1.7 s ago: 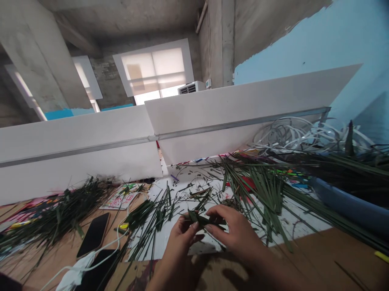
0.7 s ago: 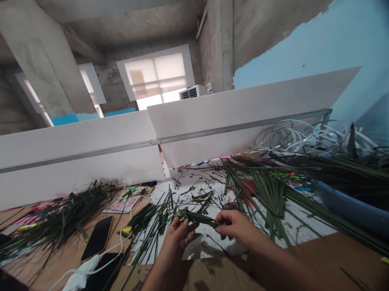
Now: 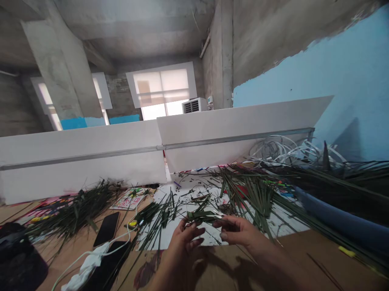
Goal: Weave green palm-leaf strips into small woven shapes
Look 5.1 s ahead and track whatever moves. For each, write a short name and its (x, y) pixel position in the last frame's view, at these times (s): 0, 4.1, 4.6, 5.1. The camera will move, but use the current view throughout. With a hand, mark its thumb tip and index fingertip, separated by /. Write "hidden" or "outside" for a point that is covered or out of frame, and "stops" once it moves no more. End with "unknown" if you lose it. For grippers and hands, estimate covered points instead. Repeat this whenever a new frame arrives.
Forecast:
woven green palm-leaf piece: (201, 217) outside outside outside

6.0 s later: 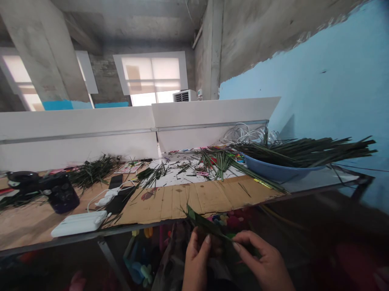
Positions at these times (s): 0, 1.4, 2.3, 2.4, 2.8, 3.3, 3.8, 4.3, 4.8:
woven green palm-leaf piece: (204, 223) (205, 222) (203, 222) (203, 222) (202, 219) (199, 217) (189, 219) (195, 222) (197, 222)
short green leaf strip: hidden hidden hidden hidden hidden hidden (211, 209) (218, 197) (218, 197)
left hand: (210, 235)/(210, 227) (218, 248)/(209, 221) (218, 247)/(212, 223) (217, 248)/(212, 223) (211, 235)/(213, 227) (208, 232)/(207, 223) (199, 227)/(202, 222) (201, 230)/(204, 233) unknown
right hand: (233, 242)/(232, 245) (222, 247)/(228, 259) (222, 248)/(225, 259) (222, 247)/(226, 258) (222, 238)/(219, 238) (213, 231)/(205, 222) (220, 217)/(213, 211) (207, 221)/(193, 217) (203, 225)/(192, 215)

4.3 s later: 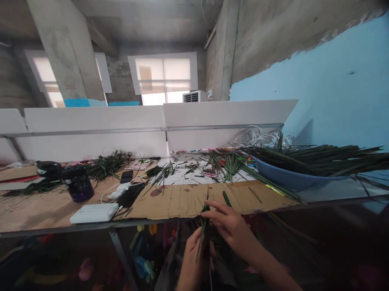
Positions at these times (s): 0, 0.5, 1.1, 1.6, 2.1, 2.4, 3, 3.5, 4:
woven green palm-leaf piece: (205, 221) (207, 222) (200, 209) (205, 217) (207, 220) (207, 224) (207, 225) (208, 226) (205, 224)
right hand: (217, 222)/(203, 217) (213, 225)/(202, 214) (217, 234)/(214, 237) (212, 216)/(210, 218) (215, 224)/(214, 225) (213, 226)/(212, 229) (212, 226)/(212, 228) (213, 228)/(215, 230) (218, 224)/(214, 220)

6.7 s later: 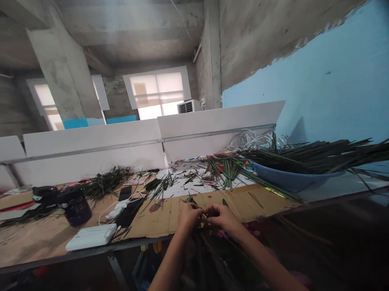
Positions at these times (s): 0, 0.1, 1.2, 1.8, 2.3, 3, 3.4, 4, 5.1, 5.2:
right hand: (206, 221)/(205, 214) (209, 221)/(206, 214) (210, 205)/(209, 207) (213, 205)/(210, 206) (208, 207)/(210, 206) (207, 207)/(208, 206) (206, 208)/(208, 207) (205, 209)/(204, 209) (207, 210)/(207, 211) (208, 210)/(207, 211)

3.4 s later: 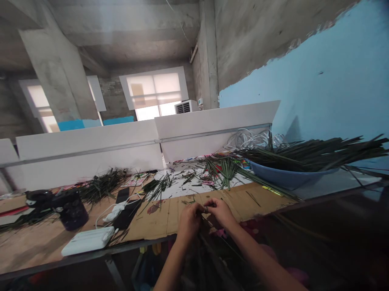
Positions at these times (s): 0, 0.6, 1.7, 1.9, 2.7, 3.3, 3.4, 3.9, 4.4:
left hand: (197, 216)/(205, 214) (198, 212)/(202, 208) (199, 214)/(203, 208) (201, 214)/(205, 210) (198, 215)/(202, 216) (197, 214)/(200, 211) (193, 209)/(195, 208) (194, 212)/(192, 204) (189, 212)/(193, 207)
right hand: (204, 209)/(206, 207) (203, 209)/(202, 209) (205, 210)/(205, 211) (206, 210)/(205, 211) (208, 198)/(210, 204) (211, 203)/(212, 204) (213, 207)/(213, 205) (210, 222)/(206, 219) (208, 234)/(200, 234)

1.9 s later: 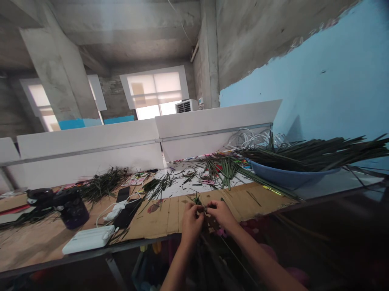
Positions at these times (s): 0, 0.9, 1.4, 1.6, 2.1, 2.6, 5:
left hand: (201, 213)/(205, 210) (199, 215)/(203, 215) (198, 213)/(201, 211) (193, 208)/(196, 207) (194, 211)/(192, 203) (190, 211)/(193, 207) unknown
right hand: (206, 210)/(206, 210) (209, 197)/(210, 204) (211, 202)/(213, 204) (213, 206)/(213, 204) (210, 221)/(206, 219) (208, 233)/(201, 233) (202, 203)/(200, 202)

